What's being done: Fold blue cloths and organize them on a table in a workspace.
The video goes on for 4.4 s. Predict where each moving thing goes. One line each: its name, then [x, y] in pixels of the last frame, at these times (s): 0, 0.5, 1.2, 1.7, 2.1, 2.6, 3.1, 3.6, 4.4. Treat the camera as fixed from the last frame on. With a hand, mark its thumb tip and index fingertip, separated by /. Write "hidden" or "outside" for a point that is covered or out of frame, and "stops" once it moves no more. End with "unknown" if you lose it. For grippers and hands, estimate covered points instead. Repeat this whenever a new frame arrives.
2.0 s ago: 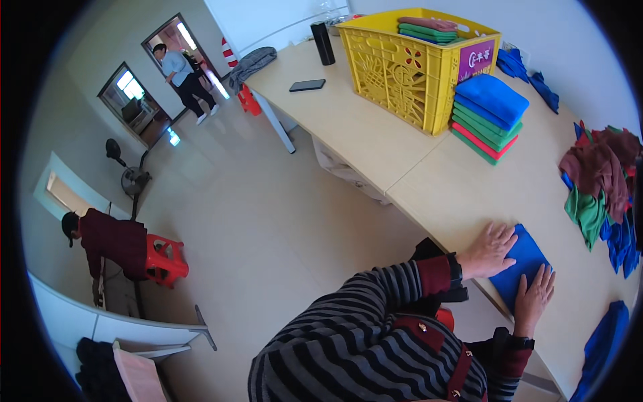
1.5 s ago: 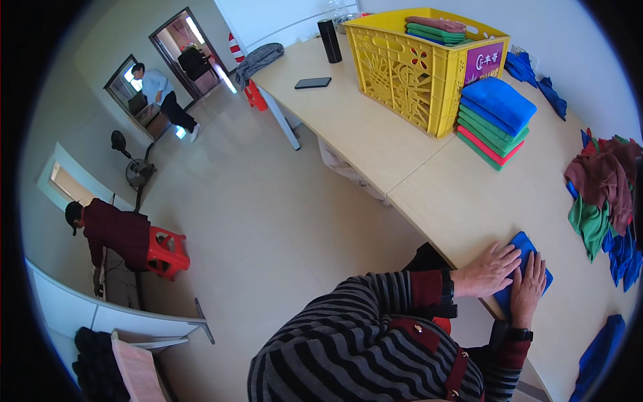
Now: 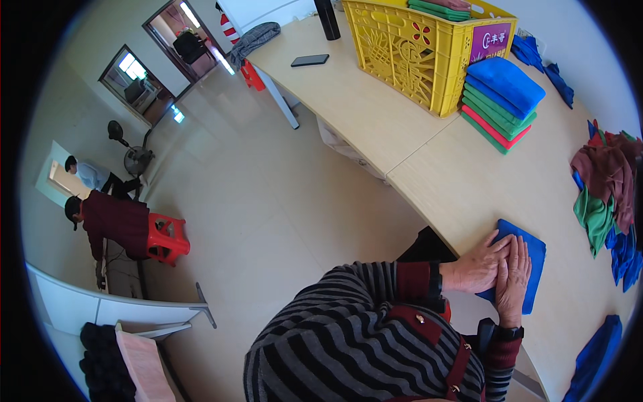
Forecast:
folded blue cloth: [514, 266] [512, 267] [515, 264] [518, 262] [518, 268] [516, 271] [514, 264] [522, 254] [520, 241]
left hand: [505, 277]/[518, 251] [501, 285]/[515, 258] [498, 279]/[512, 254] [492, 286]/[508, 266] [521, 278]/[535, 258] [523, 273]/[535, 246] [522, 264]/[533, 234] [513, 254]/[521, 232] [514, 243]/[521, 223]
right hand: [505, 261]/[520, 240] [529, 269]/[542, 250] [520, 290]/[531, 281] [516, 260]/[533, 247] [507, 266]/[528, 250] [515, 271]/[538, 261] [521, 278]/[543, 270] [497, 260]/[525, 244] [513, 250]/[527, 233]

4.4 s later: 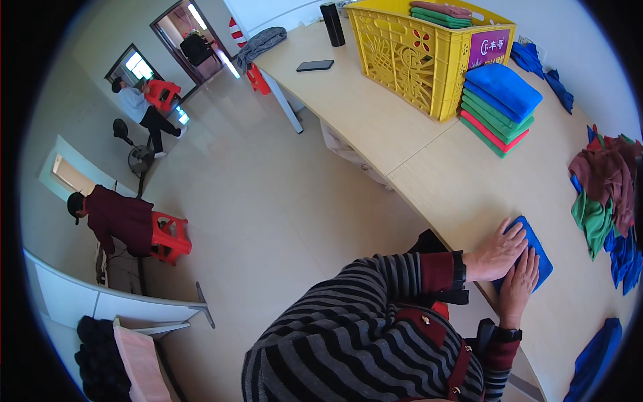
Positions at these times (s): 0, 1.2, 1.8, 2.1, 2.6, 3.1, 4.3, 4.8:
folded blue cloth: [520, 257] hidden [520, 265] [520, 265] [522, 270] [517, 262] [515, 262] [513, 270]

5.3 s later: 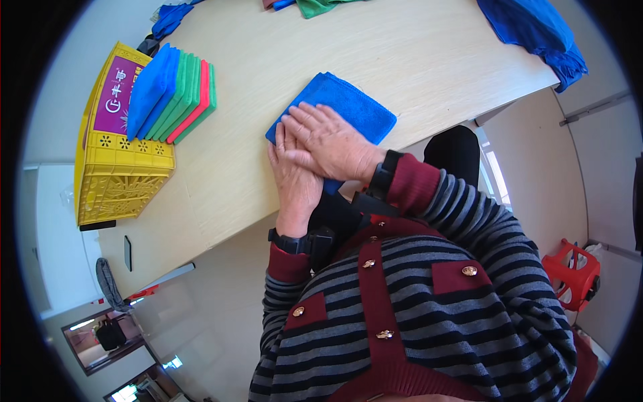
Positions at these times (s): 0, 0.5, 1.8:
folded blue cloth: [332, 128] [324, 130] [134, 93]
left hand: [323, 146]/[301, 118] [311, 149]/[295, 126] [107, 92]/[116, 83]
right hand: [289, 157]/[289, 117] [318, 117]/[323, 84] [366, 129]/[361, 107]

